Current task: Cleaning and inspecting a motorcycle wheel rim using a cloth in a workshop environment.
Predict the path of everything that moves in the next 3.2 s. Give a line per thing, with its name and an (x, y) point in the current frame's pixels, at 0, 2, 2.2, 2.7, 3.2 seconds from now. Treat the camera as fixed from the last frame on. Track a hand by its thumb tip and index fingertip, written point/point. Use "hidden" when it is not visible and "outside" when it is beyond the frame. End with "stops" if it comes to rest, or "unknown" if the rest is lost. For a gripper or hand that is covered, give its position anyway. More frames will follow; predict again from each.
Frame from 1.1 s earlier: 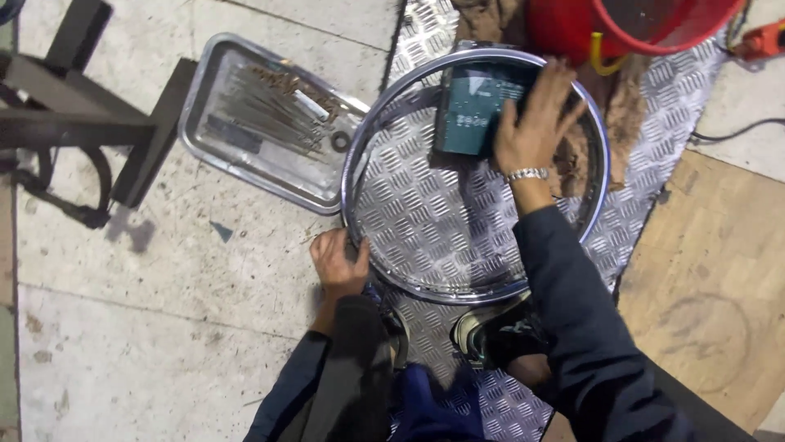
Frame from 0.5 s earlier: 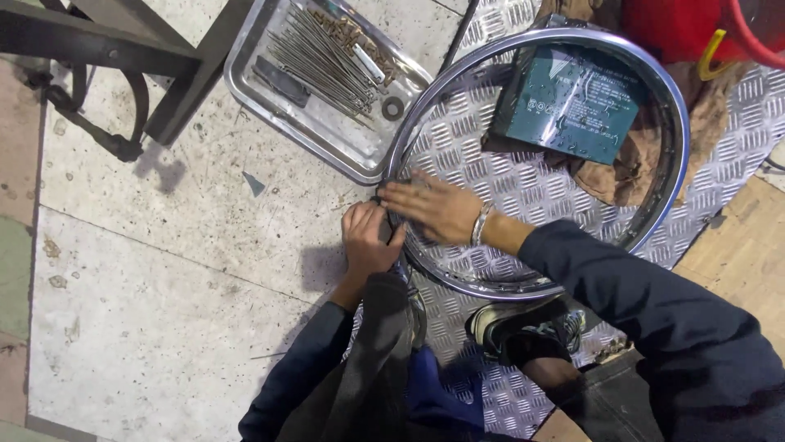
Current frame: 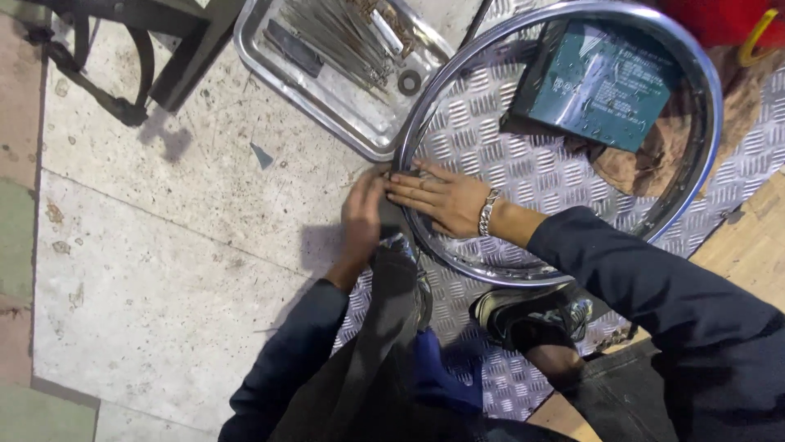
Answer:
left hand: (377, 187)/(385, 180) (403, 185)/(397, 155) (404, 186)/(400, 159) (405, 184)/(404, 159) (412, 180)/(411, 161)

